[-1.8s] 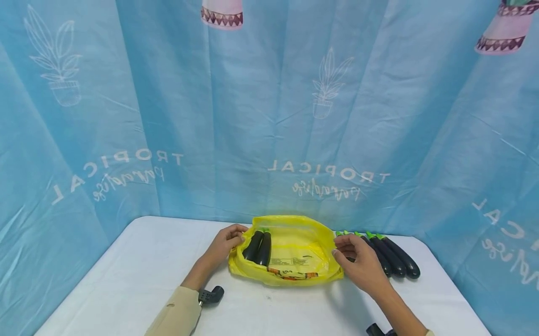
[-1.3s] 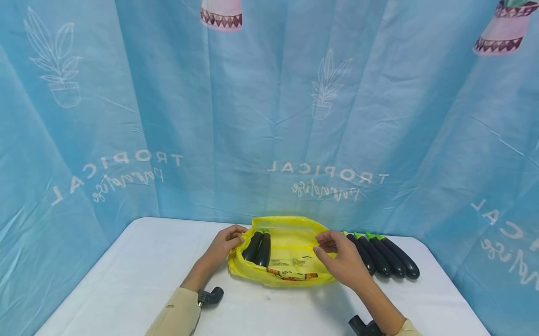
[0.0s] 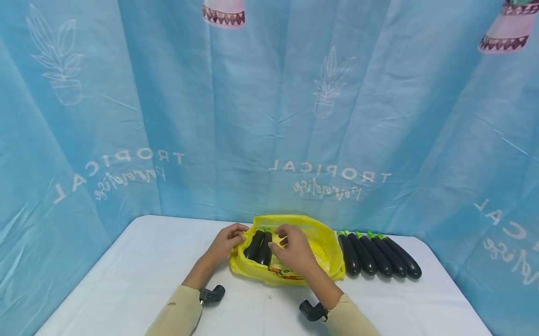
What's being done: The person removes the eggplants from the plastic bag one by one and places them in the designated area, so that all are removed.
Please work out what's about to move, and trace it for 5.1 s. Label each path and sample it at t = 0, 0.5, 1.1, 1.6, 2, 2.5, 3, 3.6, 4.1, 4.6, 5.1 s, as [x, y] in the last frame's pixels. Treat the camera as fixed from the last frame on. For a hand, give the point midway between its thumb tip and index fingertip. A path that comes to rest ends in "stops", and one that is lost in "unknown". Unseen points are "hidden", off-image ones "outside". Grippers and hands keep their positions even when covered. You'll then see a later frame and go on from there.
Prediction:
dark purple eggplant: [265, 248] [265, 248] [265, 250] [270, 250] [273, 251] [274, 250] [278, 250] [282, 251] [283, 247] [290, 243] [303, 243]
right hand: [266, 238] [260, 240] [255, 248] [260, 245] [263, 246] [266, 248] [270, 249] [273, 250] [275, 246] [283, 242] [297, 242]

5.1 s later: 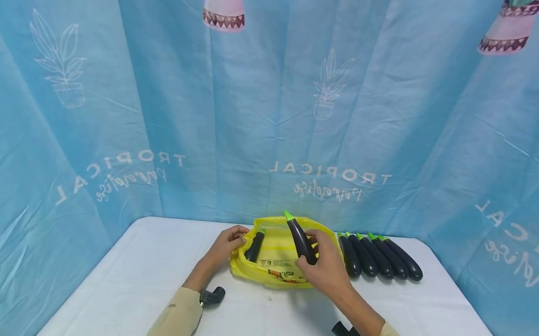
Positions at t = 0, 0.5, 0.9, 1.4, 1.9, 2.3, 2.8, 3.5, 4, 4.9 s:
dark purple eggplant: [303, 245] [321, 245] [341, 243] [368, 240] [387, 235] [401, 231] [413, 235] [417, 244] [417, 251] [417, 256]
right hand: [297, 244] [316, 245] [336, 244] [363, 239] [383, 233] [397, 231] [411, 235] [418, 244] [420, 252] [419, 257]

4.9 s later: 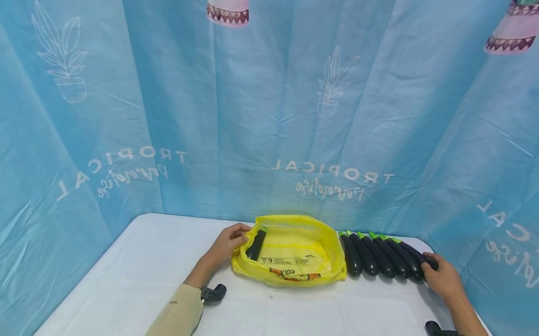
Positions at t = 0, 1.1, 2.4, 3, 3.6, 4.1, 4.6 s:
right hand: [420, 257] [421, 255] [384, 235] [357, 237] [325, 240] [297, 242] [275, 246]

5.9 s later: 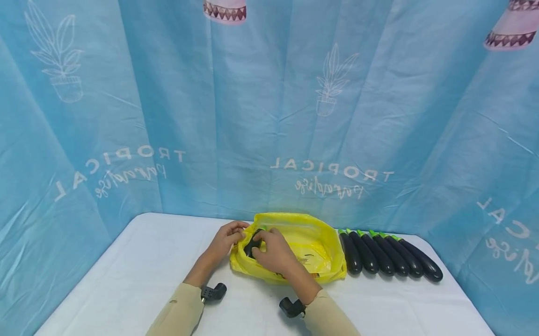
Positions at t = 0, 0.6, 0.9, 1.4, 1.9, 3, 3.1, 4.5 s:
dark purple eggplant: [253, 245] [253, 246] [253, 247] [263, 247] [270, 248] [279, 246] [281, 246] [315, 266]
right hand: [248, 244] [242, 244] [242, 246] [252, 247] [262, 245] [267, 240] [269, 240] [306, 254]

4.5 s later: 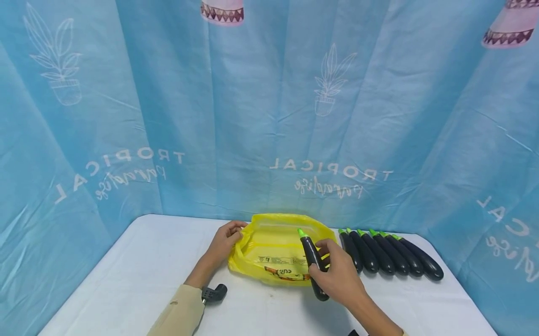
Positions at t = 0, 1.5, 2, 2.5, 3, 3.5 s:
dark purple eggplant: [315, 266] [363, 299] [366, 307] [368, 308] [363, 310] [363, 310]
right hand: [306, 254] [354, 286] [357, 301] [360, 299] [356, 294] [354, 294]

